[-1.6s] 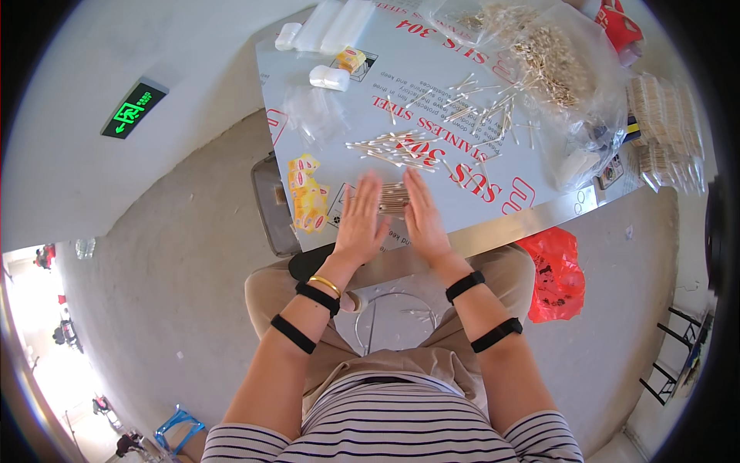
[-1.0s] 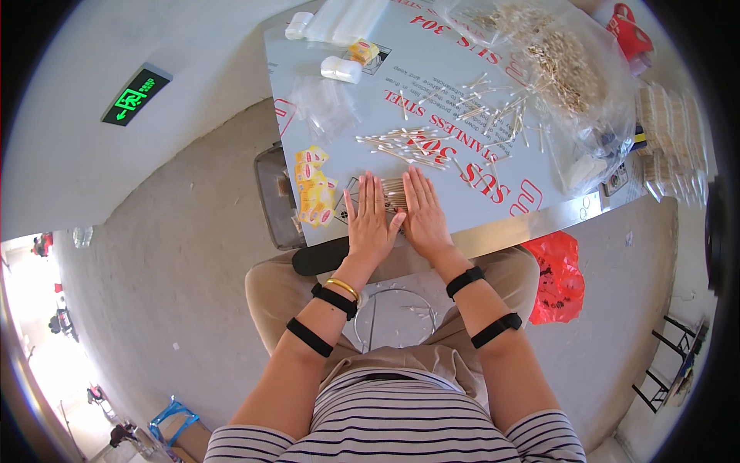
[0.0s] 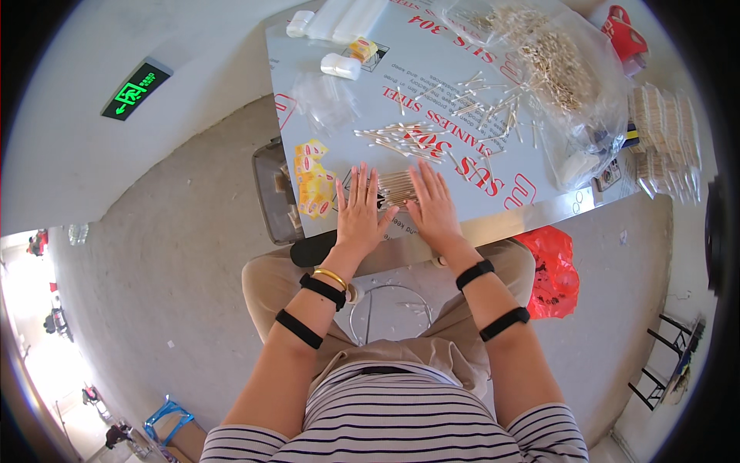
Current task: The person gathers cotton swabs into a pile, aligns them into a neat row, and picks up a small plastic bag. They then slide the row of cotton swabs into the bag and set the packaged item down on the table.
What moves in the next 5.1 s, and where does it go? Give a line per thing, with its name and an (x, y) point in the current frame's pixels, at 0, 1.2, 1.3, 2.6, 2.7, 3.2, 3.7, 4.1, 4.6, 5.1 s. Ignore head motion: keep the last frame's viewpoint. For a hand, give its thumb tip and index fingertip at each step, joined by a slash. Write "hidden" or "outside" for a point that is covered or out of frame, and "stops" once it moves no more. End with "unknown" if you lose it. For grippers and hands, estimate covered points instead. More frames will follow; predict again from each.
left hand: (396, 209)/(373, 170) (400, 216)/(395, 186) (399, 215)/(395, 189) (387, 155)/(390, 151) (386, 159)/(388, 157) (377, 192)/(386, 172) (386, 187)/(363, 152) (372, 177)/(351, 154) (381, 192)/(366, 159) (380, 161)/(378, 154)
right hand: (407, 205)/(410, 172) (425, 203)/(424, 195) (426, 204)/(424, 196) (432, 166)/(435, 160) (433, 166)/(436, 161) (406, 168)/(406, 163) (429, 170)/(422, 161) (422, 170)/(419, 152) (420, 178)/(410, 159) (431, 152)/(430, 145)

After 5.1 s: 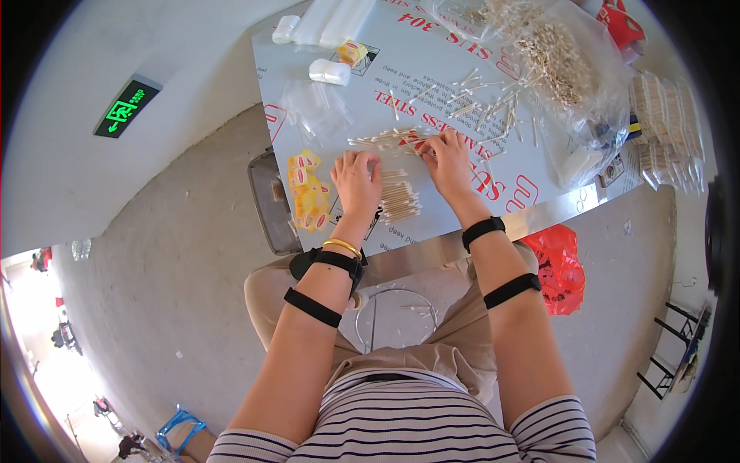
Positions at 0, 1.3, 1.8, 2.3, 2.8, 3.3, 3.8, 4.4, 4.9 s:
single wooden cotton swab: hidden (396, 188) (456, 258) (531, 283) (579, 271) hidden hidden hidden hidden
left hand: (375, 168)/(373, 161) (383, 195)/(383, 193) (432, 268)/(436, 263) (432, 294)/(435, 280) (368, 289)/(373, 278) (305, 227)/(301, 227) (317, 155)/(310, 145) (333, 141)/(320, 119) (330, 145)/(309, 120)
right hand: (428, 156)/(426, 149) (411, 191)/(413, 186) (481, 251)/(473, 249) (544, 282)/(538, 276) (577, 279)/(583, 271) (561, 248)/(562, 236) (491, 238)/(485, 229) (478, 241)/(470, 239) (463, 257)/(454, 252)

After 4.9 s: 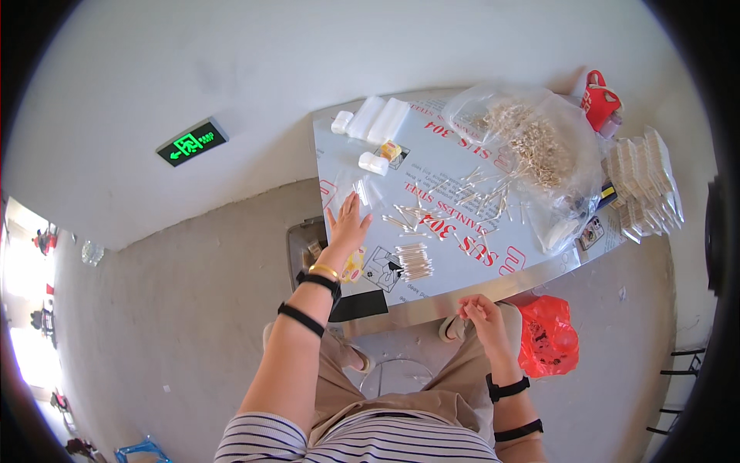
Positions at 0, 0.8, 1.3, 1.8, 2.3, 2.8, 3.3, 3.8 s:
small clear plastic bag: (354, 189) (376, 326) (374, 345) (362, 338) (357, 362) (315, 329) (325, 305) (341, 305)
left hand: (370, 220)/(356, 199) (380, 335)/(376, 335) (363, 353)/(352, 341) (343, 355)/(311, 320) (372, 382)/(354, 354) (329, 340)/(315, 317) (333, 321)/(325, 295) (348, 322)/(343, 292)
right hand: (466, 304)/(459, 302) (381, 339)/(395, 338) (380, 351)/(391, 354) (393, 342)/(394, 342) (378, 360)/(364, 357) (396, 347)/(384, 345) (415, 340)/(406, 339) (406, 340)/(396, 341)

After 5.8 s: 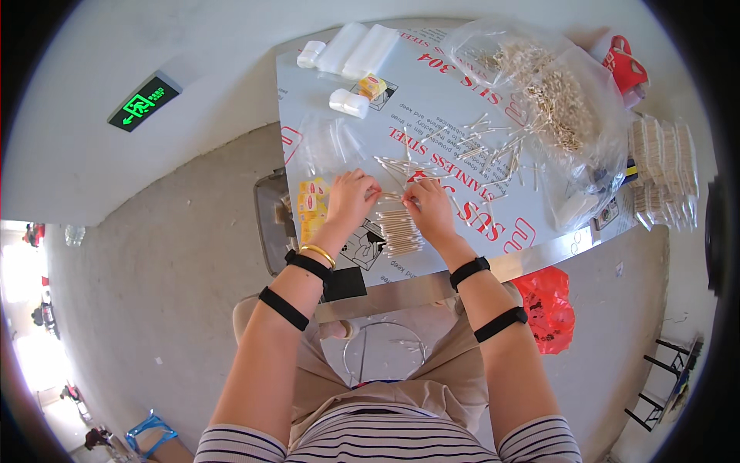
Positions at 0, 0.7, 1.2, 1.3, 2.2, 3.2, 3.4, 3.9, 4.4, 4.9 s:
left hand: (377, 196)/(375, 193) (381, 201)/(381, 200) (383, 200)/(383, 198) (386, 202)/(387, 195) (387, 177)/(390, 173) (367, 187)/(369, 183) (366, 180)/(369, 176) (371, 195)/(378, 189) (355, 197)/(363, 183) (357, 193)/(363, 181)
right hand: (408, 203)/(408, 200) (414, 200)/(414, 197) (416, 197)/(417, 191) (413, 193)/(414, 187) (425, 180)/(427, 175) (431, 178)/(434, 172) (430, 176)/(433, 167) (406, 187)/(405, 180) (406, 187)/(402, 179) (389, 191)/(390, 188)

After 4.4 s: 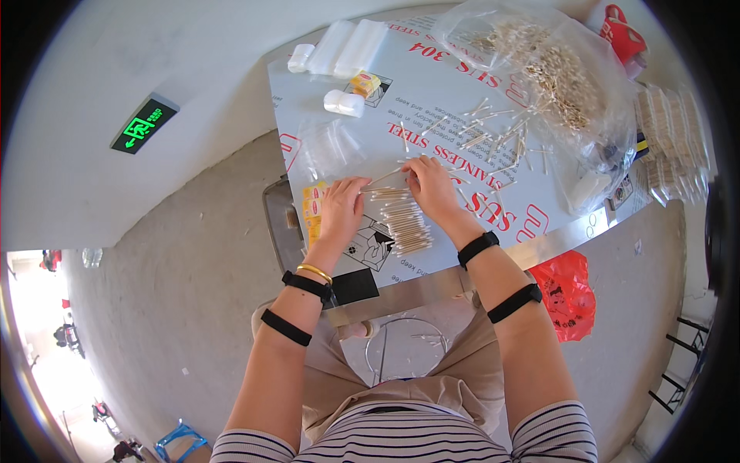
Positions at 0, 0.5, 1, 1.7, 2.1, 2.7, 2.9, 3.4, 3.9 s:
left hand: (359, 197)/(366, 183) (361, 193)/(365, 180) (369, 166)/(368, 154) (379, 180)/(381, 166) (388, 197)/(382, 167) (392, 200)/(384, 170) (394, 201)/(383, 167) (397, 200)/(381, 164) (397, 199)/(379, 162)
right hand: (410, 182)/(405, 175) (393, 188)/(394, 185) (428, 172)/(429, 162) (409, 168)/(410, 164) (414, 165)/(420, 156) (411, 163)/(414, 163) (396, 159)/(400, 158) (395, 154)/(396, 154) (410, 168)/(412, 164)

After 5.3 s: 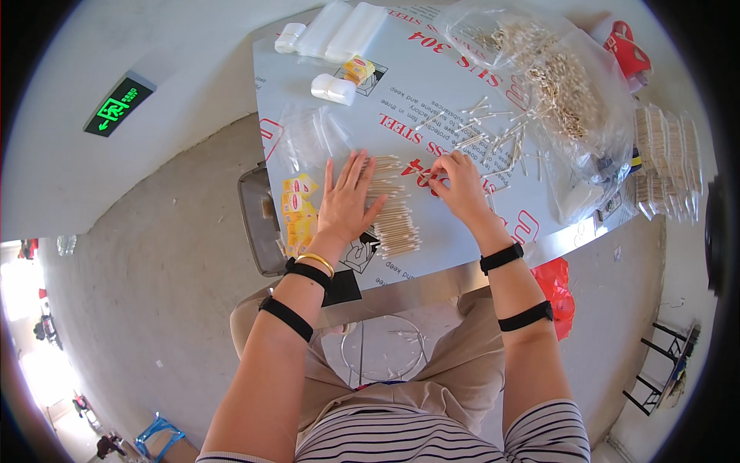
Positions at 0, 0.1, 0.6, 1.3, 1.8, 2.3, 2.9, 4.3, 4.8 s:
single wooden cotton swab: hidden hidden hidden hidden hidden hidden hidden (388, 329) (411, 371)
left hand: (384, 196)/(372, 157) (384, 196)/(371, 158) (385, 198)/(374, 160) (387, 199)/(375, 159) (380, 195)/(367, 164) (379, 196)/(370, 173) (382, 198)/(375, 174) (375, 334)/(375, 332) (402, 376)/(403, 371)
right hand: (430, 186)/(436, 173) (431, 185)/(437, 174) (401, 148)/(399, 147) (411, 154)/(405, 146) (409, 152)/(405, 145) (415, 175)/(416, 170) (412, 168)/(409, 164) (401, 333)/(401, 327) (420, 369)/(416, 366)

